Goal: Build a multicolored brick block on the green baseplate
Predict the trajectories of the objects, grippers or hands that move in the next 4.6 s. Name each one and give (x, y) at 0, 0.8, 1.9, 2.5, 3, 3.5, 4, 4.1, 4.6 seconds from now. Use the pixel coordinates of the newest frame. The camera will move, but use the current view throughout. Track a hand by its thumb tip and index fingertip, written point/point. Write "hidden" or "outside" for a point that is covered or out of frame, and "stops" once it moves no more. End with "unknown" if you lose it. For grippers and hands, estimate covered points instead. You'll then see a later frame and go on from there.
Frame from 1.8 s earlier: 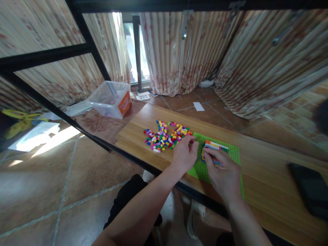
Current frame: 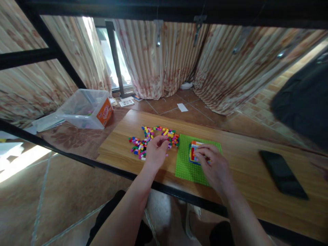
green baseplate with multicolored brick block: (197, 159) (197, 159) (197, 159) (207, 162) (216, 179) (212, 182) (208, 168) stops
left hand: (168, 141)/(169, 139) (179, 147)/(183, 145) (185, 151)/(186, 149) (197, 162)/(197, 148) (194, 155)/(197, 151) (212, 157)/(207, 148) (213, 144)/(212, 142) (215, 143)/(213, 140) (180, 140)/(182, 135)
right hand: (196, 153)/(193, 156) (200, 158)/(198, 161) (222, 148)/(217, 149) (215, 146)/(207, 148) (218, 152)/(214, 157) (214, 150)/(209, 154) (216, 145)/(213, 148) (216, 145)/(214, 148) (218, 144)/(214, 149)

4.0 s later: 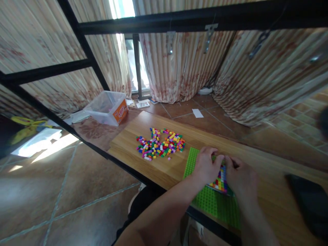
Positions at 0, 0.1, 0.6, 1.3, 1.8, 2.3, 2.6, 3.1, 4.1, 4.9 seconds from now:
small pink brick: hidden hidden hidden hidden hidden hidden hidden hidden (174, 144) (189, 154)
left hand: (223, 156)/(221, 153) (225, 154)/(223, 151) (186, 145)/(189, 140) (181, 152)/(185, 148) (169, 148)/(175, 147) (174, 148)/(175, 145) (175, 147)/(176, 147) (177, 147)/(181, 144) (173, 139)/(176, 139) (193, 150)/(187, 146)
right hand: (226, 157)/(224, 160) (226, 157)/(225, 160) (229, 156)/(225, 161) (223, 154)/(221, 154) (223, 153)/(219, 153) (223, 154)/(219, 155) (222, 155)/(219, 155) (222, 155)/(219, 155) (220, 156)/(219, 156) (219, 155)/(218, 155)

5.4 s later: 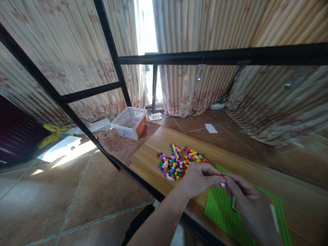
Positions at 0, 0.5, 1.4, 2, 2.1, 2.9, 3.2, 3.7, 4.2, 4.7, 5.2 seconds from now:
small pink brick: (223, 184) (203, 178) hidden hidden hidden (158, 143) (158, 143) (159, 145) (160, 145) (179, 149) (185, 162)
long yellow brick: hidden hidden hidden hidden hidden hidden hidden hidden hidden (202, 156) (201, 172)
left hand: (231, 181)/(223, 180) (204, 175)/(202, 171) (161, 148)/(164, 149) (163, 146)/(167, 147) (164, 146)/(168, 147) (156, 141)/(158, 141) (156, 141)/(158, 141) (157, 142)/(158, 142) (159, 145)/(159, 143) (177, 151)/(180, 151) (182, 163)/(188, 163)
right hand: (224, 179)/(221, 177) (205, 172)/(203, 173) (195, 152)/(195, 149) (192, 147)/(187, 146) (195, 145)/(189, 144) (169, 138)/(166, 141) (168, 137)/(164, 140) (171, 149)/(171, 151) (171, 147)/(171, 149) (201, 152)/(203, 154) (204, 173)/(203, 168)

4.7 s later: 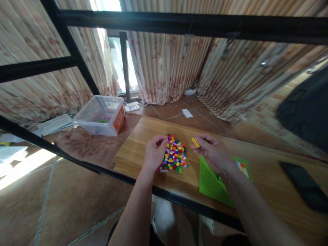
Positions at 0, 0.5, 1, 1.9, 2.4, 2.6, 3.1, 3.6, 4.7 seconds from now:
green baseplate with multicolored brick block: (224, 180) (224, 180) (224, 180) (224, 180) (224, 180) (224, 180) (224, 180) (224, 180) (233, 181)
small pink brick: (169, 139) (176, 151) hidden hidden hidden hidden hidden hidden hidden
long yellow brick: (195, 142) (199, 158) (201, 151) (193, 147) (217, 153) (227, 155) (250, 159) (232, 158) (230, 158)
left hand: (167, 141)/(170, 140) (174, 152)/(179, 150) (200, 156)/(196, 160) (193, 148)/(190, 153) (213, 154)/(212, 153) (222, 157)/(219, 155) (218, 158)/(219, 153) (217, 157)/(219, 152) (228, 164)/(229, 156)
right hand: (195, 138)/(195, 139) (197, 158)/(195, 153) (197, 154)/(197, 152) (190, 151)/(184, 150) (208, 159)/(205, 148) (215, 162)/(213, 150) (242, 162)/(238, 155) (225, 162)/(221, 156) (224, 162)/(219, 156)

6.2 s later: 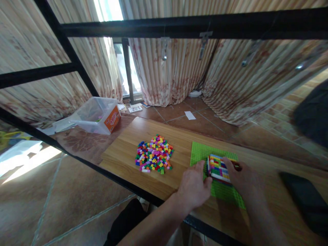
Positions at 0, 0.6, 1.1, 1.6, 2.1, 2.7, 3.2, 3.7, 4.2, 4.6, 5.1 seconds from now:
green baseplate with multicolored brick block: (216, 172) (205, 170) stops
magenta brick: hidden hidden hidden (203, 163) (228, 160) (230, 162) (231, 162) (229, 160) (229, 160) (225, 161) (218, 161)
left hand: (210, 180)/(206, 162) (156, 153)/(159, 150) (153, 151)/(155, 152) (196, 165)/(198, 164) (204, 167)/(206, 163) (203, 171)/(207, 165) (202, 171)/(206, 167) (204, 172)/(207, 168) (207, 174)/(207, 168) (201, 172)/(203, 163) (197, 173)/(199, 166)
right hand: (223, 159)/(227, 167) (221, 158)/(221, 165) (239, 156)/(232, 160) (208, 162)/(202, 159) (227, 163)/(222, 161) (228, 162)/(225, 162) (226, 159)/(226, 158) (226, 159)/(224, 157) (226, 159)/(224, 157) (224, 158)/(219, 158) (218, 160)/(216, 160)

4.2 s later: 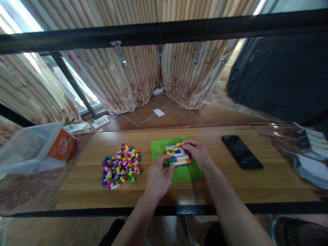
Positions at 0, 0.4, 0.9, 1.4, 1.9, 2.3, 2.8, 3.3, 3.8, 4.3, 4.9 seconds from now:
magenta brick: (182, 146) (180, 148) (176, 150) stops
small orange brick: hidden hidden hidden hidden hidden (158, 158) (166, 156) (178, 152) stops
left hand: (172, 165)/(171, 160) (167, 165)/(167, 156) (164, 167)/(165, 161) (124, 163)/(127, 158) (128, 157)/(130, 156) (158, 160)/(160, 160) (164, 161)/(165, 154) (160, 162)/(160, 154) (165, 163)/(163, 157) (166, 163)/(165, 157) (157, 156)/(158, 153)
right hand: (181, 146)/(182, 144) (180, 145)/(179, 146) (178, 148)/(178, 148) (181, 147)/(181, 147) (182, 145)/(181, 145) (170, 152)/(168, 150) (169, 157)/(168, 156) (177, 152)/(179, 150) (176, 150)/(181, 148) (177, 150)/(179, 146) (191, 141)/(193, 139)

